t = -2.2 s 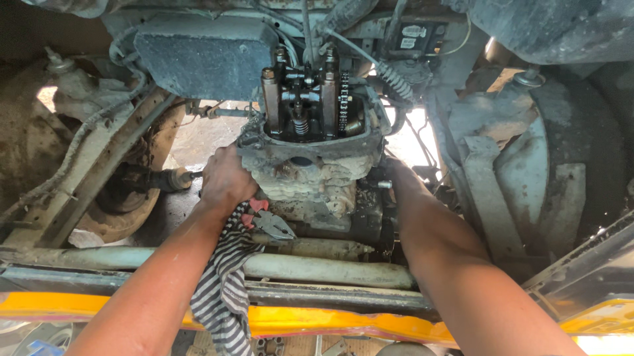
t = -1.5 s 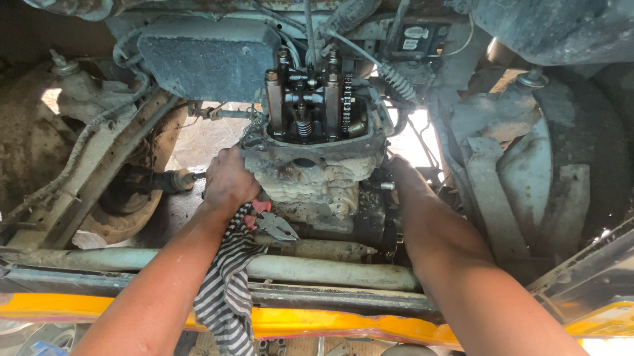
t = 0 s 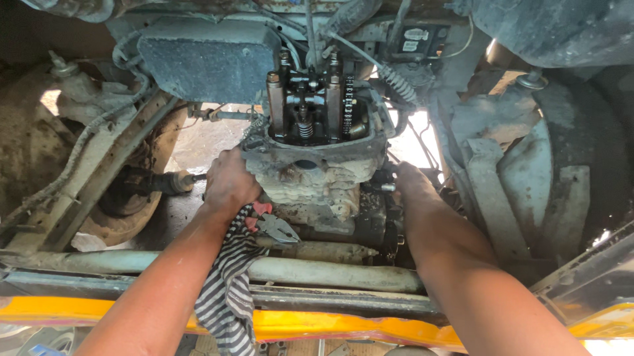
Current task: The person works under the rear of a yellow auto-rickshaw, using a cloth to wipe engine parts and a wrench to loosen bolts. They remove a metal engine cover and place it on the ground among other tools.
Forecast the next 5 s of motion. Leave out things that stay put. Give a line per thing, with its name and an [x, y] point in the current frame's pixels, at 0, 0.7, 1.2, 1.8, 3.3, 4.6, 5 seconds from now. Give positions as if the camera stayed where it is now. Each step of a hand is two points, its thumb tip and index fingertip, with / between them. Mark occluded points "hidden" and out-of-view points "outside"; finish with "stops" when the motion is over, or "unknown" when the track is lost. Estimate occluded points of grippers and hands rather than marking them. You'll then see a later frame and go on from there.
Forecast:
right hand: [396, 178]/[400, 173] [400, 176]/[398, 170] [393, 171]/[394, 167] [395, 171]/[397, 168] [393, 169]/[395, 168] [377, 168]/[378, 169] [379, 155]/[377, 159]

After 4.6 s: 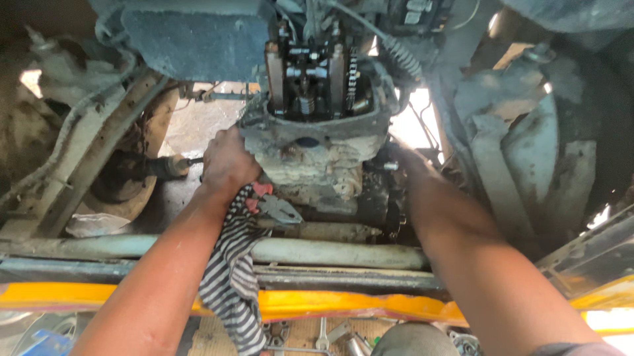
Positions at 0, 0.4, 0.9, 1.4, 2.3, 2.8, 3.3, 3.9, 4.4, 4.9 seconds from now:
black and white striped cloth: [232, 272] [235, 270] [235, 270] [237, 272] [230, 267] [231, 263] [227, 258] [235, 258] [224, 261] [239, 303]
left hand: [249, 155]/[239, 135] [251, 156]/[238, 134] [251, 157]/[238, 134] [251, 156]/[239, 135] [250, 156]/[238, 134] [250, 160]/[237, 133] [248, 156]/[235, 132] [261, 168]/[246, 152] [257, 167]/[242, 148] [233, 152]/[222, 145]
right hand: [374, 150]/[374, 152] [376, 137]/[374, 141] [372, 140]/[371, 142] [381, 136]/[378, 141] [381, 154]/[382, 150] [371, 148]/[372, 149] [371, 147]/[371, 150] [374, 158]/[375, 158] [389, 147]/[391, 145] [434, 158]/[440, 148]

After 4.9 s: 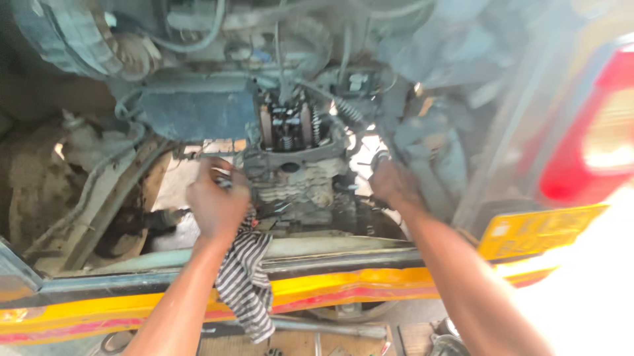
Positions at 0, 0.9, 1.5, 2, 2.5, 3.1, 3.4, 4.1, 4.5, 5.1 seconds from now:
black and white striped cloth: [245, 277] outside outside outside outside outside outside [227, 331] [228, 309] [225, 301]
round silver cylindrical part: [380, 159] [462, 330] [453, 331] stops
silver open-ended wrench: [316, 350] [316, 350] [316, 350] [313, 331] [387, 338] outside outside hidden hidden hidden
left hand: [238, 166]/[230, 162] outside outside outside/[275, 342] [295, 344]/[291, 335] [285, 354]/[279, 338] [281, 350]/[277, 338] [266, 277]/[264, 244] [249, 246]/[236, 228] [244, 240]/[236, 220]
right hand: [377, 175]/[381, 169] [465, 355]/[461, 352] [340, 348]/[351, 344] [303, 352]/[317, 344] [404, 331]/[398, 329] [481, 326]/[481, 338] [377, 345]/[385, 347] [285, 277]/[294, 257] [329, 243]/[336, 228] [361, 204]/[367, 195]

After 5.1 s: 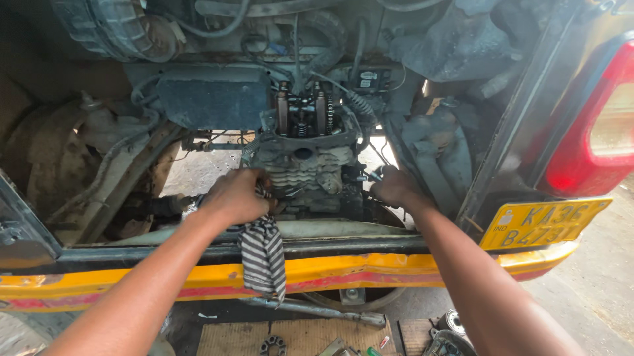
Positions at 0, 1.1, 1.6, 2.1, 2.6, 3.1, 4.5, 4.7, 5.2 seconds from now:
black and white striped cloth: [262, 252] [265, 252] [263, 249] [332, 333] outside outside stops
red-handled pliers: hidden hidden hidden [345, 294] [339, 352] outside stops
left hand: [275, 205]/[267, 190] [280, 205]/[274, 189] [273, 192]/[261, 175] outside/[379, 352] outside [341, 344]/[341, 328] [349, 165]/[361, 147] [364, 158]/[378, 139] [384, 175]/[390, 168]
right hand: [373, 188]/[378, 182] [366, 195]/[371, 194] [376, 185]/[382, 181] [370, 324]/[359, 306] [392, 339]/[380, 331] [367, 344]/[365, 338] [371, 184]/[381, 176] [355, 200]/[367, 191] [340, 189]/[346, 181]

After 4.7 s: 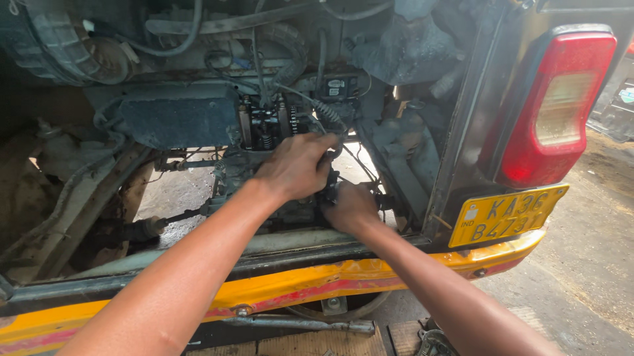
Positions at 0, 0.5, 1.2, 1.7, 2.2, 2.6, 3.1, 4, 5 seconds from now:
green-handled screwdriver: hidden hidden hidden [341, 259] outside stops
dark metal engine side cover: [325, 193] [325, 193] [325, 193] [325, 193] [325, 193] [325, 193] [335, 208] [333, 207] [348, 196]
left hand: [325, 162]/[337, 142] [352, 178]/[358, 171] [372, 164]/[356, 170] [359, 249]/[335, 237] [327, 202]/[318, 189] [314, 190]/[329, 174] [319, 197]/[333, 180] [314, 196]/[327, 174] [317, 197]/[323, 174]
right hand: [325, 206]/[337, 196] [312, 196]/[319, 187] [365, 187]/[371, 186] [342, 192]/[339, 197] [346, 196]/[351, 186] [342, 187]/[348, 184] [337, 185]/[341, 195] [337, 183]/[342, 200] [352, 164]/[366, 168]

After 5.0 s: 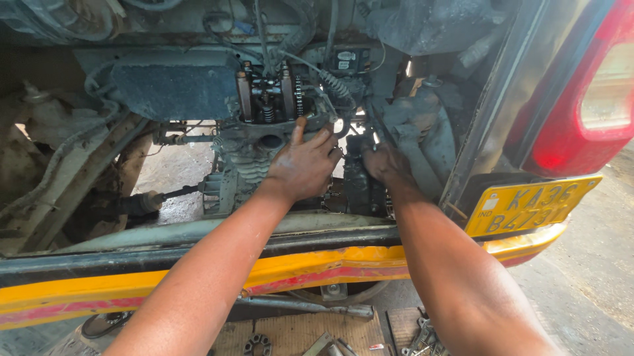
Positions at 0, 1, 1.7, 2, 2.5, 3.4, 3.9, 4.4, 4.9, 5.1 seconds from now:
left hand: [326, 178]/[333, 153] [343, 169]/[359, 144] [314, 172]/[319, 143] [303, 168]/[315, 137] stops

